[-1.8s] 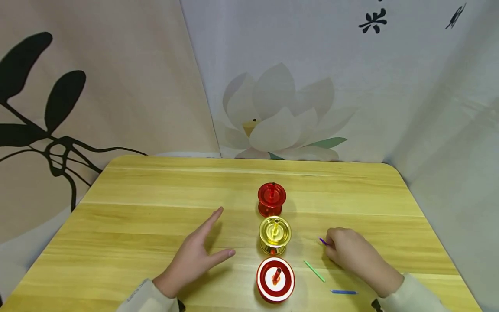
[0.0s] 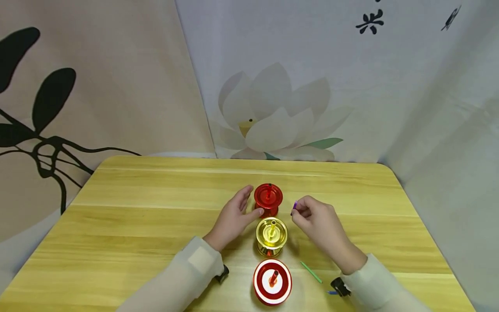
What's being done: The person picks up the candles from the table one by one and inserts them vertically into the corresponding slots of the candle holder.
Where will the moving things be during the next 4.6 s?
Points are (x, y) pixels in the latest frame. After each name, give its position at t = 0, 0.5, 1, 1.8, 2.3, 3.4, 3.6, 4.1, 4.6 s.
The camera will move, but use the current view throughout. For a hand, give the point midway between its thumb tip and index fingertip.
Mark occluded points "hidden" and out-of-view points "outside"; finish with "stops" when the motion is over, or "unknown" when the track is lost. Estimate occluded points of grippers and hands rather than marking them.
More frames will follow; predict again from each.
purple candle: (293, 209) (286, 204) (281, 195) (273, 184) (272, 182) (269, 185) stops
left hand: (253, 197) (261, 193) (262, 193) (262, 193) (262, 193) (259, 192) (257, 193) (252, 200) (251, 208)
right hand: (289, 213) (283, 207) (277, 197) (270, 184) (268, 184) (288, 220) (291, 232) (302, 261) (312, 273)

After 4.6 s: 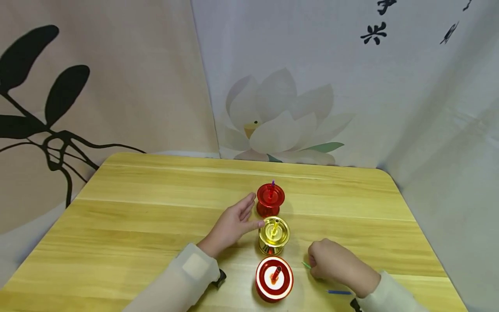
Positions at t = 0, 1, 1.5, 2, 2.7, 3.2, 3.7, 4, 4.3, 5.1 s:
green candle: (310, 269) (305, 256) (302, 244) (297, 232) (287, 218) (283, 212) (278, 213) stops
left hand: (255, 207) (270, 228) (271, 229) (271, 229) (271, 229) (270, 229) (269, 228) (268, 227) (264, 228) (255, 245)
right hand: (313, 271) (304, 262) (298, 250) (293, 237) (283, 221) (279, 215) (275, 217) (275, 218) (276, 220) (287, 232)

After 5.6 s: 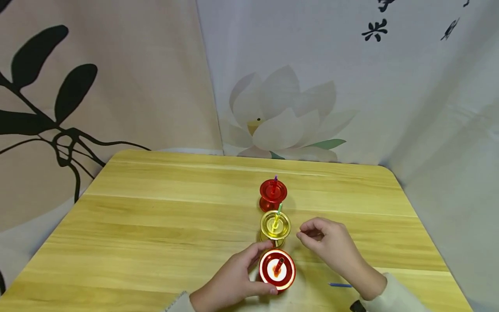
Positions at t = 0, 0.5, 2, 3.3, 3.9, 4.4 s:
blue candle: (341, 285) (341, 285) (333, 279) (306, 265) (298, 255) (291, 254)
right hand: (293, 235) (305, 253) (331, 284) (299, 268) (292, 259) (287, 257)

